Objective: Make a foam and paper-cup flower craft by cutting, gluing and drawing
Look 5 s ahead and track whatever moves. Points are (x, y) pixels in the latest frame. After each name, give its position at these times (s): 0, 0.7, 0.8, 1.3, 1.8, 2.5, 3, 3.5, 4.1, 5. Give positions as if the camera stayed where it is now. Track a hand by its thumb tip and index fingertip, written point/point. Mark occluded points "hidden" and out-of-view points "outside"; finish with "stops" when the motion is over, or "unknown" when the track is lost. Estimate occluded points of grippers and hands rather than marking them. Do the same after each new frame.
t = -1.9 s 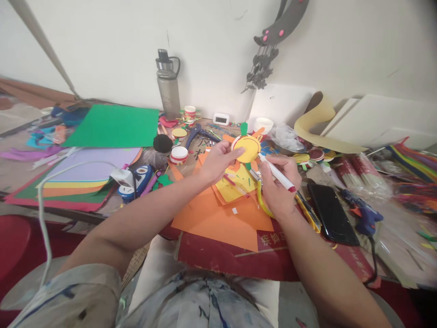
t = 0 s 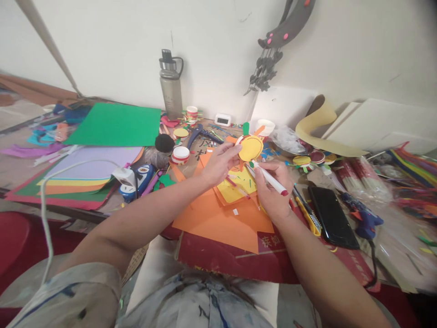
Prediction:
yellow-topped paper-cup flower craft: (251, 149) (253, 150) (253, 150) (254, 152) (256, 154) (258, 157) (260, 159) (259, 160) (258, 161) (251, 157)
white marker with red end: (271, 179) (269, 180) (269, 181) (268, 182) (268, 182) (272, 181) (275, 180) (278, 178) (281, 176) (288, 172)
left hand: (248, 144)/(241, 150) (251, 145)/(245, 154) (251, 145)/(245, 155) (253, 149)/(247, 158) (255, 153)/(247, 162) (256, 157)/(248, 166) (259, 159)/(249, 169) (257, 161)/(249, 169) (257, 161)/(248, 171) (246, 150)/(242, 155)
right hand: (257, 170)/(258, 170) (254, 170)/(256, 172) (253, 171)/(255, 172) (252, 171)/(254, 172) (253, 171)/(254, 172) (255, 170)/(256, 171) (257, 170)/(260, 168) (260, 167)/(263, 167) (264, 166)/(267, 166) (274, 162)/(274, 162)

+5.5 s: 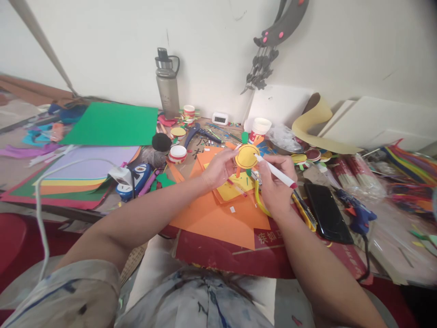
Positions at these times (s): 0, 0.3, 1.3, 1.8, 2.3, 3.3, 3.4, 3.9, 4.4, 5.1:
yellow-topped paper-cup flower craft: (247, 157) (248, 161) (249, 163) (250, 162) (250, 162) (252, 160) (251, 160) (245, 158) (241, 148) (236, 155)
white marker with red end: (276, 171) (273, 174) (272, 175) (270, 175) (269, 176) (263, 179) (267, 179) (272, 172) (278, 164) (271, 165)
left hand: (242, 150)/(238, 156) (249, 153)/(236, 160) (250, 156)/(241, 163) (250, 156)/(241, 163) (251, 155)/(242, 163) (251, 154)/(240, 163) (248, 152)/(239, 161) (239, 150)/(240, 154) (235, 140)/(244, 142) (228, 146)/(237, 147)
right hand: (260, 163)/(262, 162) (257, 165)/(260, 163) (256, 165)/(257, 163) (255, 166)/(257, 164) (253, 167)/(254, 165) (248, 171)/(249, 172) (252, 170)/(253, 170) (257, 163)/(259, 161) (268, 156)/(268, 150) (258, 159)/(256, 157)

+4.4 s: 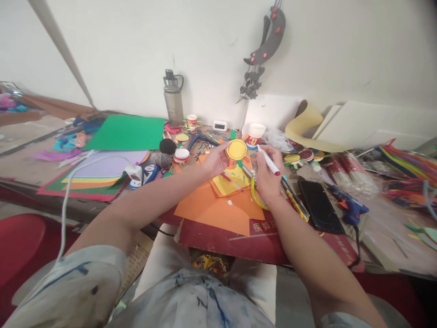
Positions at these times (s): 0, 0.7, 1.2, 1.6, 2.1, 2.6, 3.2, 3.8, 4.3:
yellow-topped paper-cup flower craft: (237, 149) (233, 156) (234, 157) (236, 159) (237, 161) (237, 159) (238, 162) stops
white marker with red end: (268, 160) (263, 162) (256, 165) (258, 169) (257, 170) stops
left hand: (232, 142)/(239, 144) (225, 148)/(234, 148) (226, 150)/(235, 149) (228, 151)/(240, 150) (233, 151)/(241, 157) (230, 151)/(240, 152) (235, 151)/(240, 158) (237, 152)/(238, 162) (239, 151)/(239, 164)
right hand: (259, 153)/(259, 150) (250, 157)/(250, 156) (246, 160)/(248, 159) (243, 162)/(248, 161) (244, 163)/(248, 161) (241, 163)/(245, 162) stops

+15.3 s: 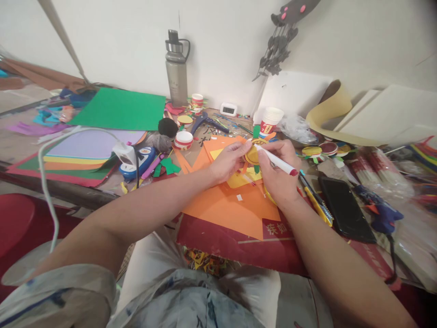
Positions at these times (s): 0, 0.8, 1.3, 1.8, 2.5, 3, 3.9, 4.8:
yellow-topped paper-cup flower craft: (255, 152) (252, 146) (252, 142) stops
white marker with red end: (277, 160) (286, 157) (283, 158) (283, 158) (275, 162) stops
left hand: (258, 137)/(251, 154) (244, 136)/(253, 141) (244, 134)/(254, 135) (245, 125)/(249, 130) (245, 127)/(251, 134) (246, 125)/(250, 140) (244, 123)/(253, 132) (246, 126)/(253, 135)
right hand: (258, 150)/(262, 151) (269, 146)/(271, 148) (264, 148)/(268, 150) (264, 148)/(268, 150) (256, 154)/(259, 155) stops

